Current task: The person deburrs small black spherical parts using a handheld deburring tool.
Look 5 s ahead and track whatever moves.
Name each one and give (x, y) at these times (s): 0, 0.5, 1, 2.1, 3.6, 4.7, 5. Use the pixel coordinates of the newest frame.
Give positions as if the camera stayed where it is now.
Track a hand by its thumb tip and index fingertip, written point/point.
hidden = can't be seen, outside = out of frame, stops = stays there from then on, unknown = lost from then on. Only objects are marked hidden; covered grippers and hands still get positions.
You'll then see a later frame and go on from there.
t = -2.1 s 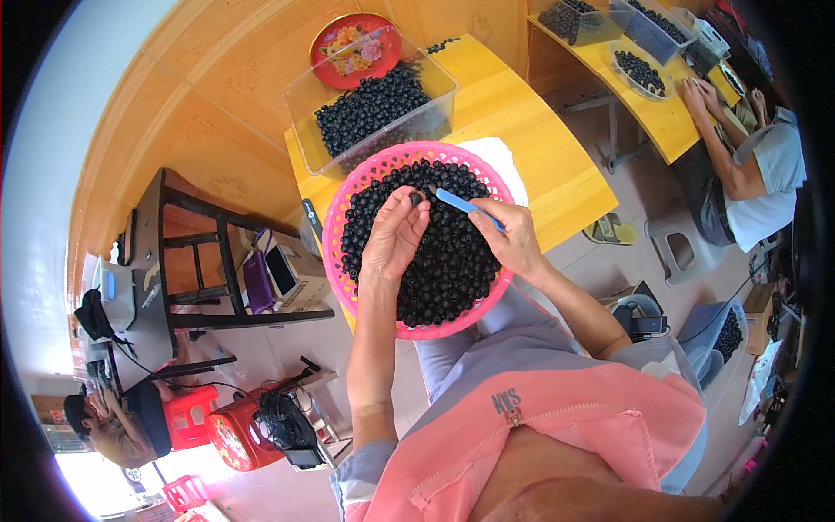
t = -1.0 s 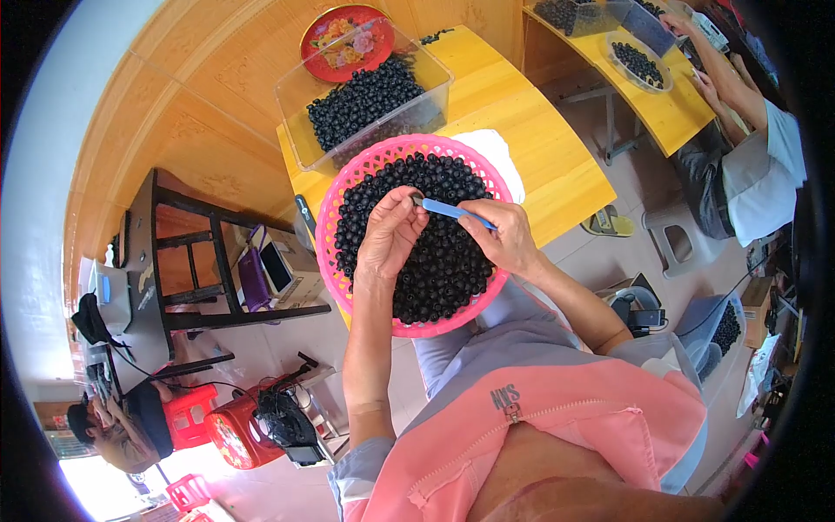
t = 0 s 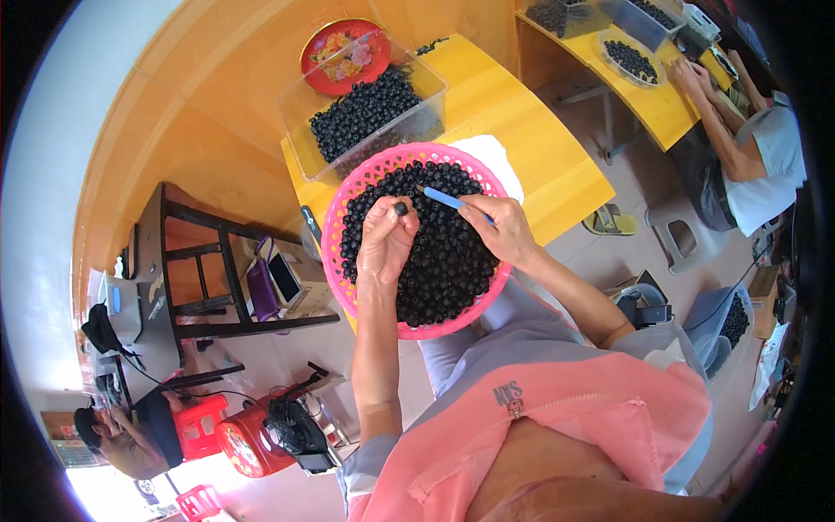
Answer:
blue deburring tool: (457, 204) (455, 210) (454, 214) (477, 179) (469, 198) (459, 209) (460, 209)
left hand: (391, 213)/(393, 202) (400, 202)/(403, 195) (402, 203)/(403, 195) (331, 114)/(326, 97) (413, 197)/(410, 184) stops
right hand: (464, 208)/(463, 204) (462, 216)/(461, 209) (461, 219)/(460, 213) (484, 193)/(471, 191) (473, 205)/(468, 201) (465, 214)/(464, 208) (465, 214)/(464, 208)

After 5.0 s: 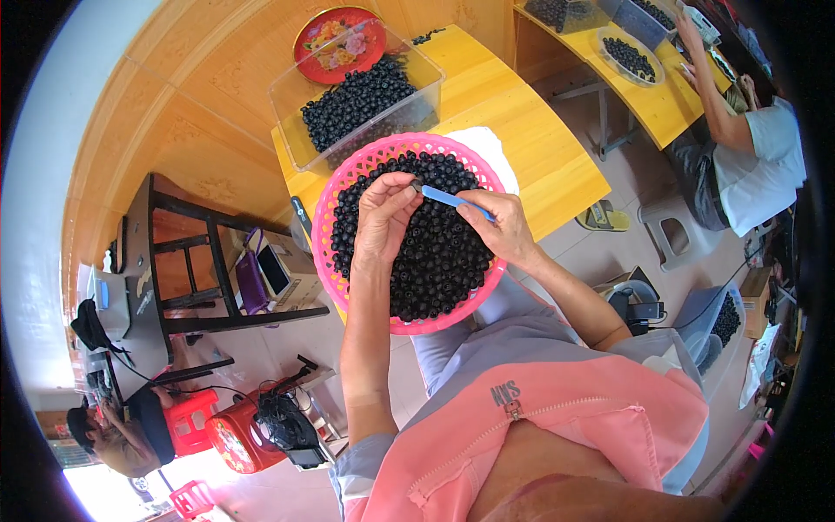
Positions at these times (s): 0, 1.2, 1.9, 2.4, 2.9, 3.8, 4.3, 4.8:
blue deburring tool: (455, 201) (458, 195) (463, 191) (464, 191) (480, 172) (477, 174) (471, 176) (462, 199)
small black bead: (417, 184) (408, 181) (389, 181) (386, 180) hidden hidden hidden hidden
left hand: (410, 189)/(405, 175) (400, 185)/(396, 177) (382, 187)/(378, 174) (375, 176)/(377, 169) (393, 141)/(395, 130) (463, 212)/(470, 207) (416, 194)/(409, 183) (408, 194)/(403, 179)
right hand: (461, 207)/(459, 201) (463, 201)/(460, 194) (468, 197)/(464, 193) (469, 198)/(466, 192) (489, 183)/(470, 178) (485, 183)/(468, 182) (481, 187)/(467, 186) (467, 205)/(464, 198)

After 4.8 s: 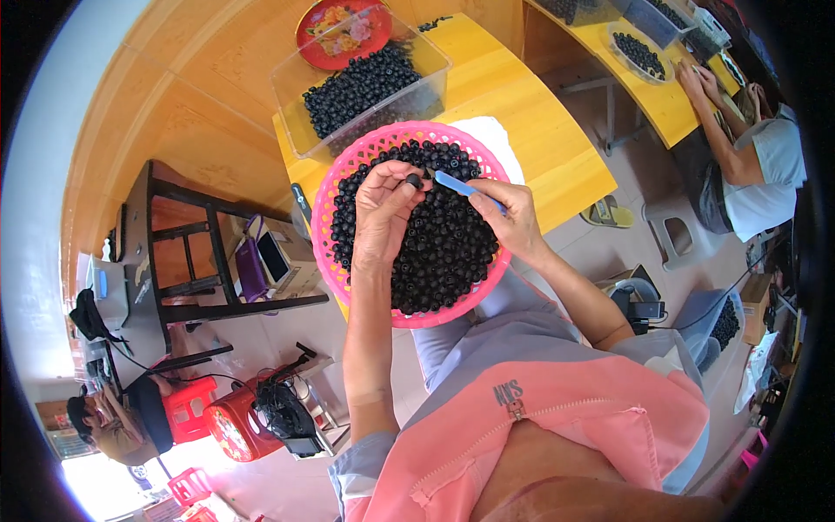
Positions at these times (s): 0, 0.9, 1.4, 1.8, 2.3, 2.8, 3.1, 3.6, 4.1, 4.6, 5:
blue deburring tool: (467, 191) (461, 200) (460, 198) (458, 200) (461, 191) (460, 195) (459, 196) (459, 188) (457, 188) (466, 182) (474, 167)
small black bead: (414, 181) (418, 185) (418, 185) (416, 188) (410, 181) (417, 182) (416, 183) (390, 180) (390, 180) (370, 154) hidden
left hand: (411, 184)/(407, 168) (414, 189)/(409, 177) (413, 189)/(406, 177) (412, 190)/(405, 181) (402, 185)/(397, 177) (410, 186)/(404, 177) (410, 186)/(404, 178) (382, 185)/(377, 171) (381, 181)/(375, 174) (352, 146)/(364, 138) (367, 96)/(367, 86)
right hand: (472, 197)/(469, 189) (466, 205)/(465, 197) (465, 205)/(463, 198) (463, 206)/(461, 199) (466, 196)/(462, 189) (465, 203)/(461, 195) (464, 202)/(460, 195) (463, 194)/(463, 189) (463, 194)/(463, 189) (470, 189)/(469, 184) (482, 180)/(474, 175)

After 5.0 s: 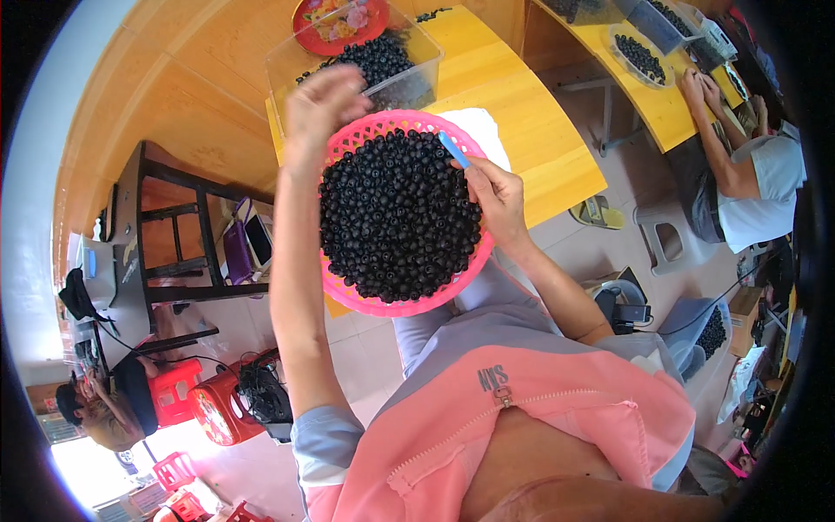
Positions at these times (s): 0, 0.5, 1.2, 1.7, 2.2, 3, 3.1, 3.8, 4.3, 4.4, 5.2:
blue deburring tool: (459, 157) (460, 157) (445, 180) (438, 191) (435, 195) (437, 187) (439, 186) (435, 197) stops
small black bead: hidden hidden (403, 180) (393, 181) (392, 185) (382, 193) (381, 197) (390, 186) (391, 187) stops
left hand: (355, 81)/(356, 72) (448, 189)/(455, 170) (396, 184)/(396, 167) (389, 188)/(383, 171) (383, 188)/(382, 174) (376, 196)/(375, 184) (372, 201)/(372, 187) (382, 193)/(378, 177) (384, 194)/(378, 179) (384, 195)/(377, 180) (378, 198)/(374, 186)
right hand: (466, 170)/(459, 164) (467, 170)/(458, 164) (451, 185)/(452, 178) (445, 198)/(446, 191) stops

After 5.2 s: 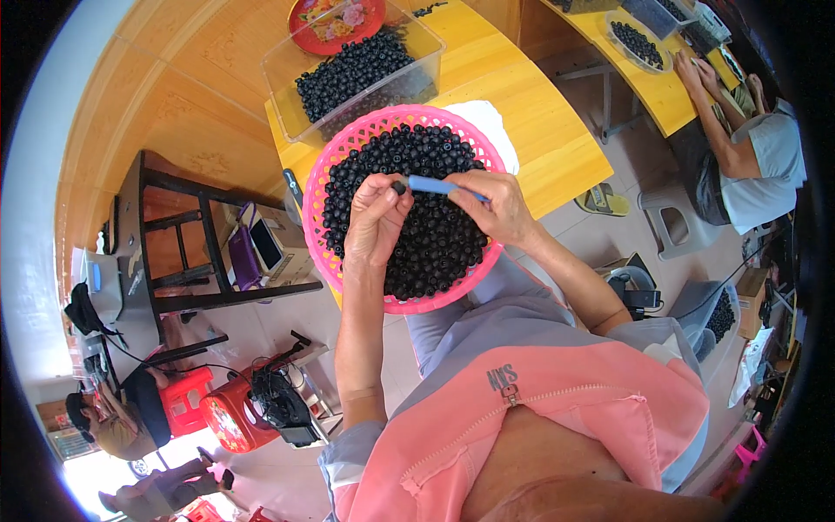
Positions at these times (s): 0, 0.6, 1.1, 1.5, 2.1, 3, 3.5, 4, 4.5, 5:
blue deburring tool: (445, 188) (445, 178) (449, 174) (460, 156) (462, 157) (452, 178) stops
small black bead: (398, 188) (386, 182) (371, 160) (283, 44) hidden hidden hidden hidden hidden hidden
left hand: (388, 193)/(384, 182) (377, 188)/(379, 170) (358, 160)/(359, 148) (276, 45)/(274, 40) (455, 202)/(451, 189) (385, 163)/(387, 151) (397, 169)/(396, 158) stops
right hand: (452, 195)/(450, 185) (454, 183)/(454, 178) (456, 182)/(455, 174) (466, 171)/(461, 163) (471, 168)/(463, 161) (458, 183)/(457, 174) stops

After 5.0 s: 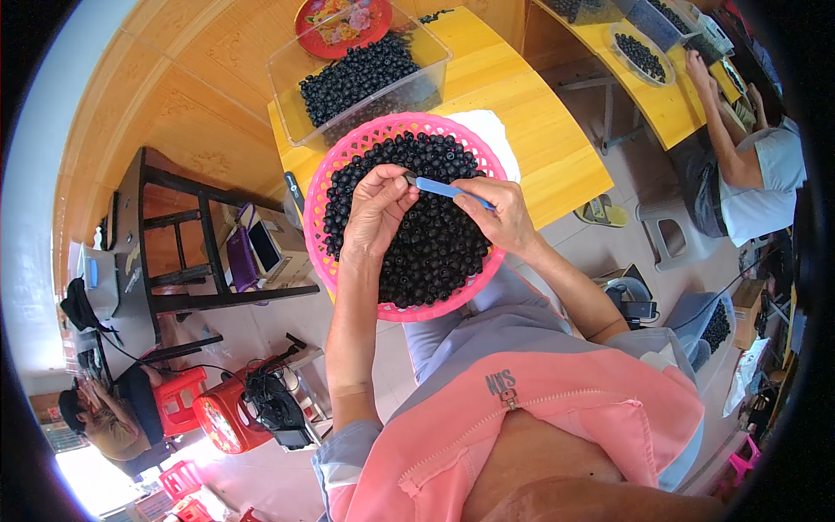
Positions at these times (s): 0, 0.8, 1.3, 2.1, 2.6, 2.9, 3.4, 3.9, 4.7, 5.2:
blue deburring tool: (451, 192) (446, 192) (450, 180) (453, 178) (457, 176) (459, 176) (462, 174) (462, 173) (457, 183) (448, 199)
small black bead: (410, 177) (401, 182) (382, 178) (358, 167) (358, 158) (367, 157) (326, 100) hidden hidden hidden
left hand: (399, 180)/(399, 171) (390, 183)/(386, 180) (373, 182)/(370, 176) (349, 165)/(347, 158) (345, 148)/(353, 147) (346, 151)/(358, 148) (317, 105)/(313, 90) (420, 189)/(417, 179) (394, 186)/(393, 173) (394, 190)/(391, 178)
right hand: (459, 197)/(458, 190) (453, 197)/(453, 192) (457, 187)/(457, 179) (461, 186)/(460, 178) (466, 184)/(465, 176) (466, 184)/(466, 177) (468, 184)/(467, 175) (470, 183)/(467, 175) (465, 190)/(463, 179) (456, 206)/(455, 196)

